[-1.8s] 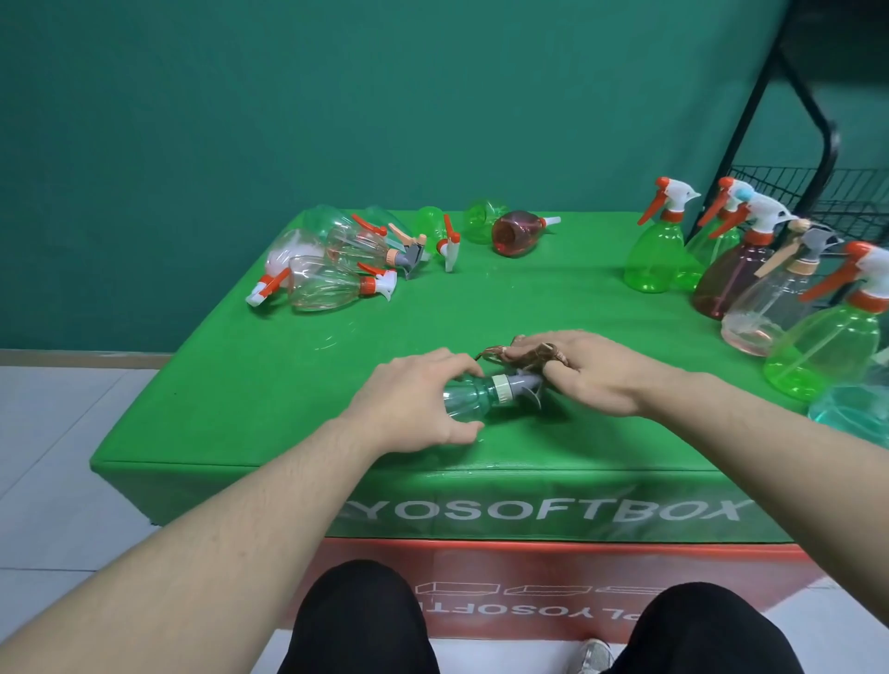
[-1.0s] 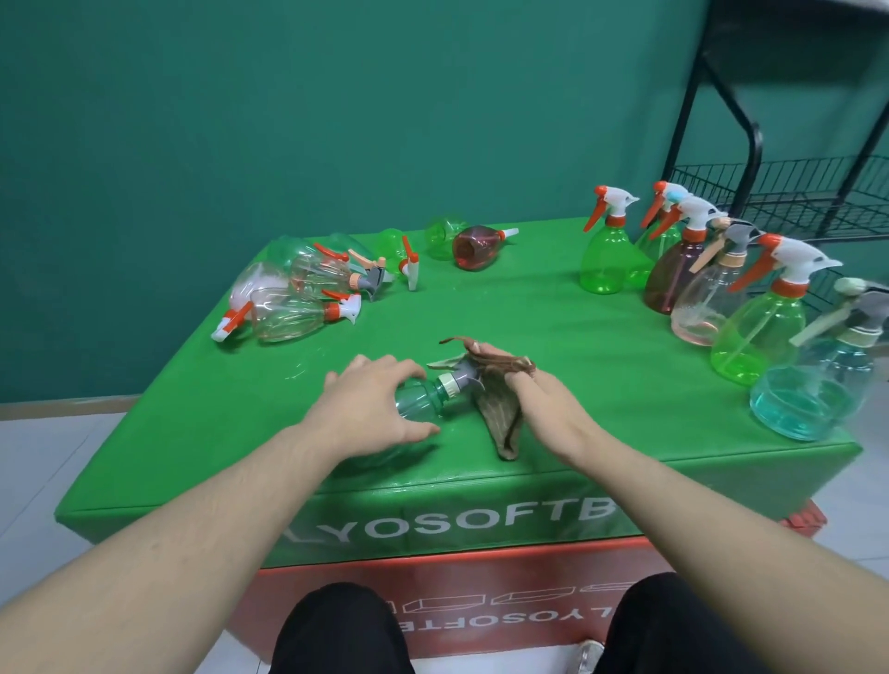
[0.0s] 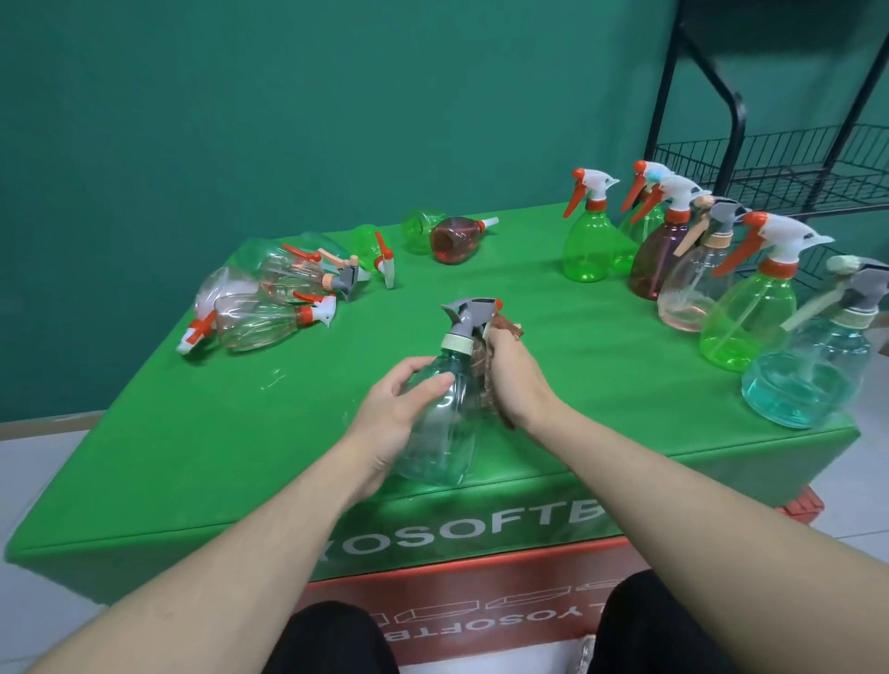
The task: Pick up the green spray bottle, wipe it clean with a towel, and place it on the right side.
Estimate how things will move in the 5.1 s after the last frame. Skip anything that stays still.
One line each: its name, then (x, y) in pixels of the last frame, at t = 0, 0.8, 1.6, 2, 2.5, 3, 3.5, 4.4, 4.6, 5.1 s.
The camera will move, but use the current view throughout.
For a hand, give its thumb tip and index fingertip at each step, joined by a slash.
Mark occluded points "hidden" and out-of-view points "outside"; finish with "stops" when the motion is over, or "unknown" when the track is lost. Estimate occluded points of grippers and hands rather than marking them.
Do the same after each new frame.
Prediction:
green spray bottle with gray nozzle: (446, 402) (434, 381) (422, 374) (436, 376) (454, 372) (473, 374) (459, 370) (444, 378) (450, 378) (439, 393)
brown striped towel: (488, 364) (486, 372) (468, 358) (469, 344) (489, 325) (520, 322) (492, 345) (495, 377) (486, 329) (450, 348)
left hand: (467, 367)/(453, 353) (449, 344)/(437, 346) (456, 377)/(407, 337) (459, 383)/(416, 335) (479, 387)/(439, 327) (497, 399)/(462, 330) (480, 376)/(458, 322) (448, 370)/(420, 339) (441, 370)/(430, 344) (424, 354)/(434, 344)
right hand: (483, 321)/(462, 359) (501, 330)/(474, 361) (478, 336)/(467, 330) (473, 303)/(458, 307) (477, 319)/(461, 330) (492, 317)/(476, 331) (482, 360)/(477, 330) (502, 344)/(472, 365) (478, 333)/(455, 329) (429, 351)/(441, 312)

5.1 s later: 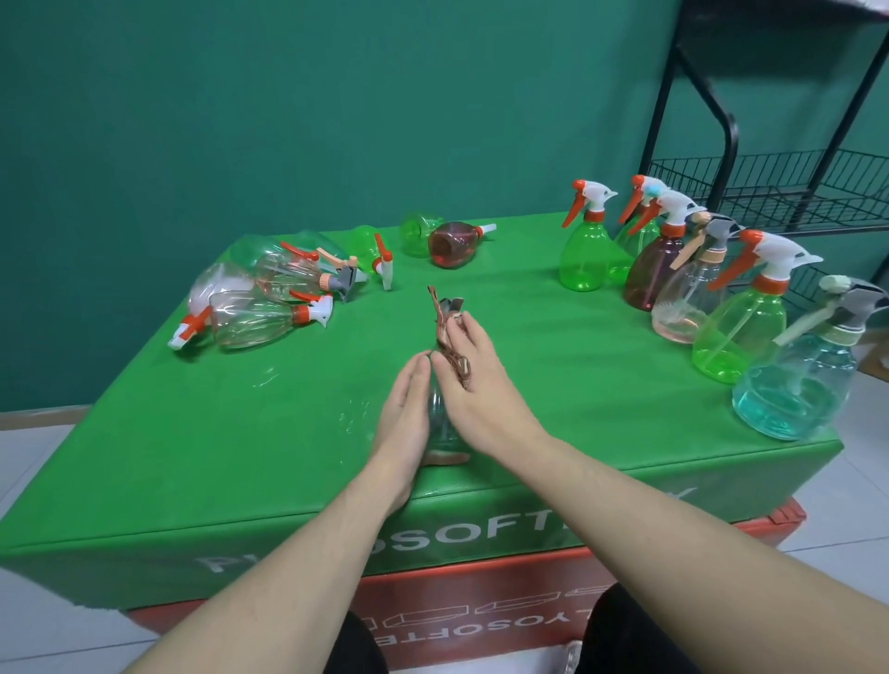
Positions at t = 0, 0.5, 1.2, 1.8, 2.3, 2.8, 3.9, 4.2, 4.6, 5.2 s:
green spray bottle with gray nozzle: (439, 396) (433, 402) (432, 386) (426, 399) (419, 389) (421, 381) (414, 393) (413, 377) (401, 393) (403, 388)
brown striped towel: (451, 352) (441, 370) (442, 407) (443, 348) (429, 394) (432, 408) (422, 390) (416, 394) (397, 343) (419, 366)
left hand: (425, 357)/(435, 347) (408, 351)/(420, 354) (412, 360)/(429, 360) (422, 366)/(414, 355) (409, 373)/(423, 364) (405, 367)/(415, 361) (402, 376)/(417, 363) (400, 373)/(421, 372) (390, 359)/(414, 353) (398, 366)/(399, 358)
right hand: (432, 354)/(444, 316) (444, 384)/(428, 355) (441, 453)/(428, 406) (430, 346)/(428, 318) (422, 432)/(424, 369) (422, 460)/(420, 394) (418, 438)/(420, 374) (412, 437)/(413, 378) (396, 364)/(400, 326) (411, 388)/(407, 341)

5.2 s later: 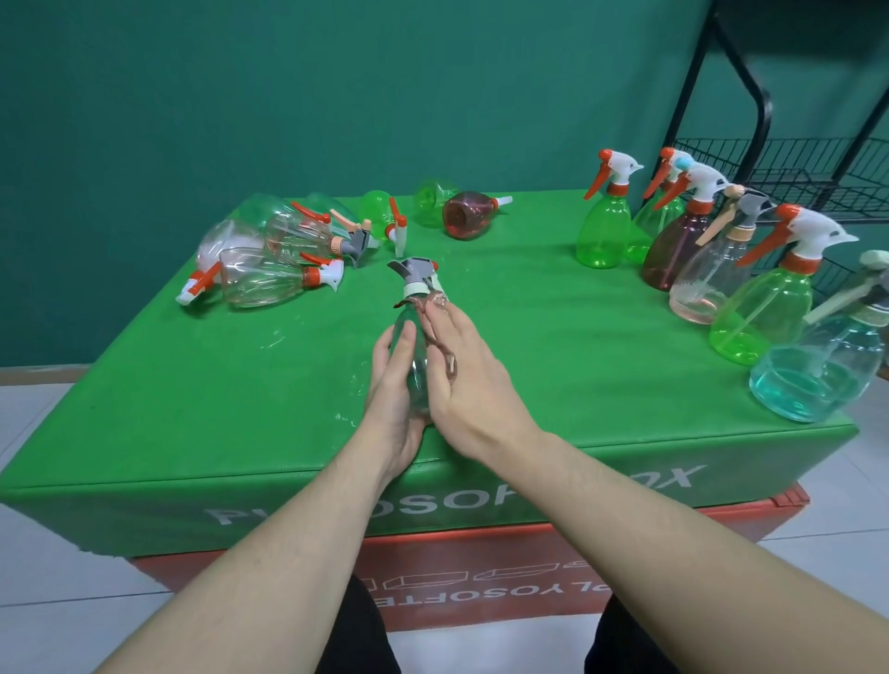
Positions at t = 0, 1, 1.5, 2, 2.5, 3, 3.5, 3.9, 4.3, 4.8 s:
green spray bottle with gray nozzle: (418, 350) (430, 352) (421, 355) (424, 345) (428, 350) (430, 354) (435, 346) (439, 353) (427, 353) (427, 352)
brown striped towel: (438, 327) (440, 299) (444, 332) (446, 369) (442, 299) (445, 319) (451, 367) (451, 353) (443, 301) (444, 335)
left hand: (416, 326)/(414, 322) (433, 336)/(443, 328) (424, 330)/(427, 333) (431, 334)/(422, 331) (438, 335)/(449, 331) (427, 342)/(436, 323) (422, 336)/(417, 314) (432, 341)/(456, 337) (410, 340)/(438, 330) (432, 333)/(424, 327)
right hand: (429, 347)/(425, 301) (436, 318)/(437, 282) (435, 355)/(435, 308) (444, 415)/(443, 345) (439, 320)/(440, 279) (442, 343)/(441, 299) (452, 417)/(452, 351) (449, 391)/(450, 332) (439, 312)/(437, 280) (436, 362)/(437, 310)

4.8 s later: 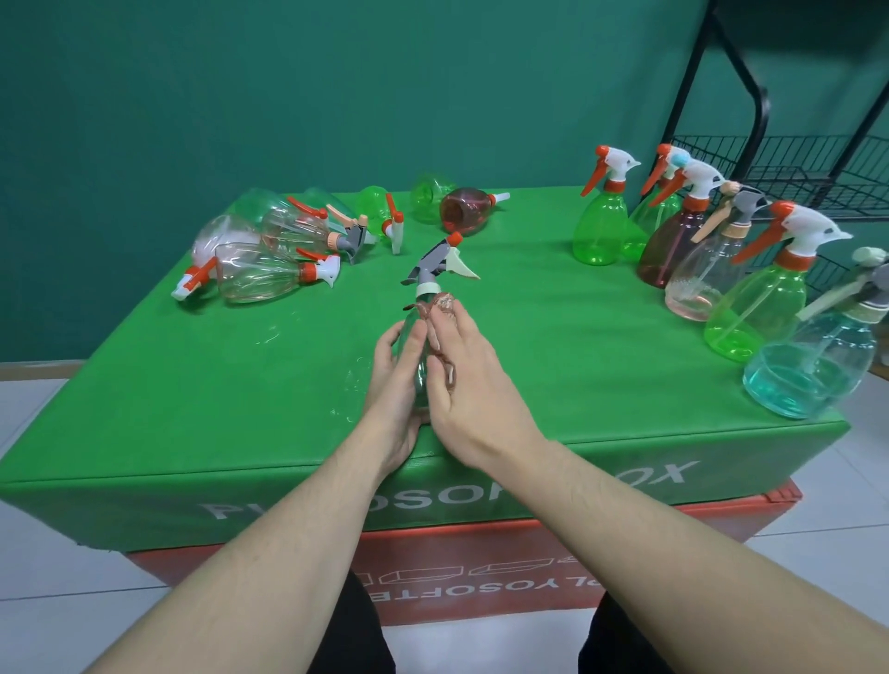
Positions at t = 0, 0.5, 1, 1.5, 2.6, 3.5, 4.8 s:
brown striped towel: (439, 331) (443, 364) (446, 300) (443, 309) (427, 302) (439, 365) (439, 344)
left hand: (427, 328)/(420, 323) (421, 326)/(411, 327) (443, 341)/(450, 333) (423, 332)/(432, 325) (423, 325)/(442, 321) (417, 331)/(415, 320) (435, 323)/(425, 332)
right hand: (431, 357)/(432, 306) (441, 411)/(444, 342) (446, 325)/(446, 281) (441, 332)/(442, 291) (433, 322)/(428, 287) (437, 419)/(439, 347) (430, 380)/(428, 320)

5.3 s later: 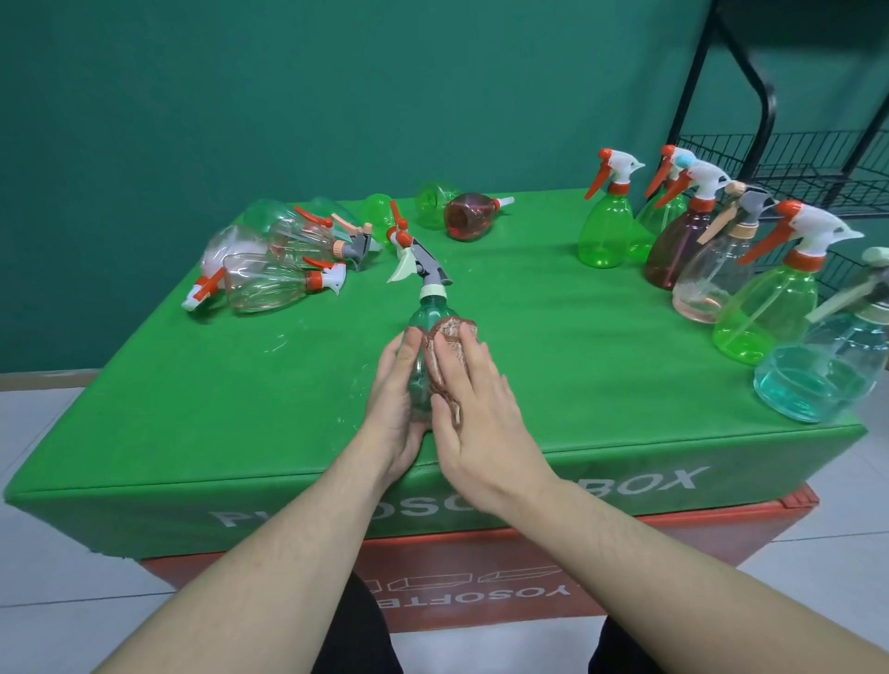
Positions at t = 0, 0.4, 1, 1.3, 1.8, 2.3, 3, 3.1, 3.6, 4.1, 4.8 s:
green spray bottle with gray nozzle: (425, 347) (424, 358) (415, 360) (416, 346) (417, 362) (421, 359) (431, 347) (441, 347) (492, 342) (488, 326) (508, 302)
brown striped towel: (440, 354) (434, 306) (429, 338) (434, 362) (418, 318) (437, 317) (454, 333) (464, 325) (524, 287) (529, 320) (548, 374)
left hand: (426, 325)/(428, 332) (429, 328)/(445, 327) (416, 333)/(428, 333) (417, 337)/(410, 328) (419, 329)/(437, 328) (416, 341)/(438, 337) (441, 314)/(440, 318) (456, 314)/(454, 314) (500, 328)/(517, 343) (505, 300)/(529, 311) (558, 302)/(519, 297)
right hand: (436, 395)/(438, 330) (429, 323)/(428, 284) (430, 377)/(422, 323) (432, 414)/(422, 348) (425, 344)/(414, 300) (434, 334)/(423, 298) (450, 373)/(442, 314) (459, 355)/(453, 297) (520, 290)/(501, 258) (528, 339)/(515, 289) (586, 317)/(523, 308)

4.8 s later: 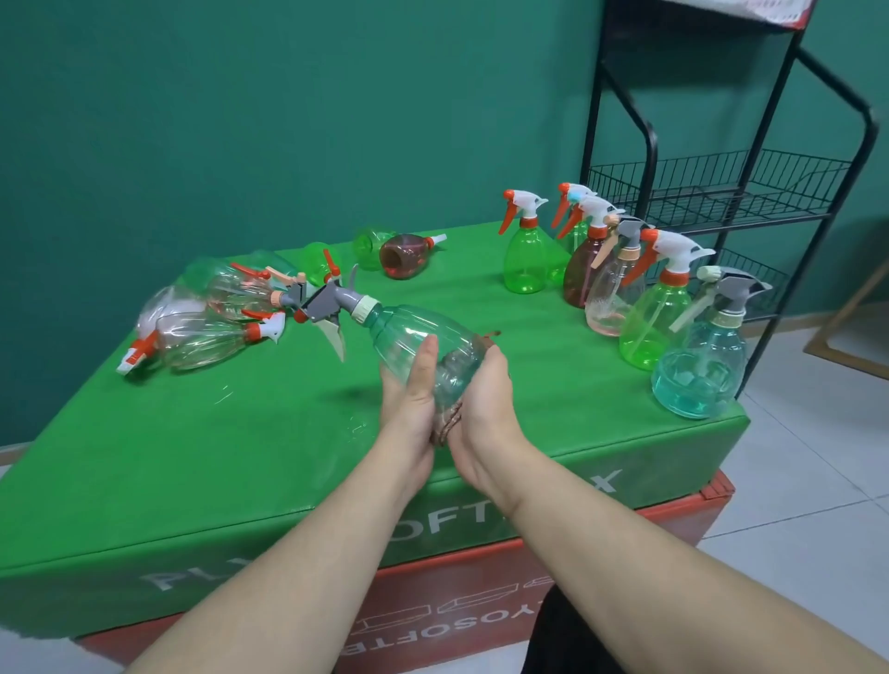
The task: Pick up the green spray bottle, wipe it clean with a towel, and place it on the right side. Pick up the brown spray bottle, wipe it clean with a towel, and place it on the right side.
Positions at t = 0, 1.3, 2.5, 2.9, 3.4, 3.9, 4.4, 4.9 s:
green spray bottle with gray nozzle: (410, 342) (512, 278) (533, 271) stops
brown striped towel: (456, 403) (556, 349) (528, 348) (457, 366) (446, 315) (445, 293) (459, 301) (457, 312)
brown spray bottle: (407, 254) (407, 254) (407, 254) (407, 254) (407, 254) (413, 251) (413, 260) (384, 299)
left hand: (444, 339)/(426, 334) (545, 296)/(491, 263) (496, 312)/(479, 299) (381, 344)/(374, 330) (375, 305)/(365, 284) (422, 279)/(414, 240) (412, 278)/(410, 242) (384, 322)/(371, 280)
right hand: (484, 348)/(428, 344) (559, 322)/(560, 325) (528, 319)/(536, 321) (454, 332)/(457, 341) (446, 297)/(443, 302) (448, 277)/(443, 274) (460, 279)/(457, 273) (459, 291)/(458, 293)

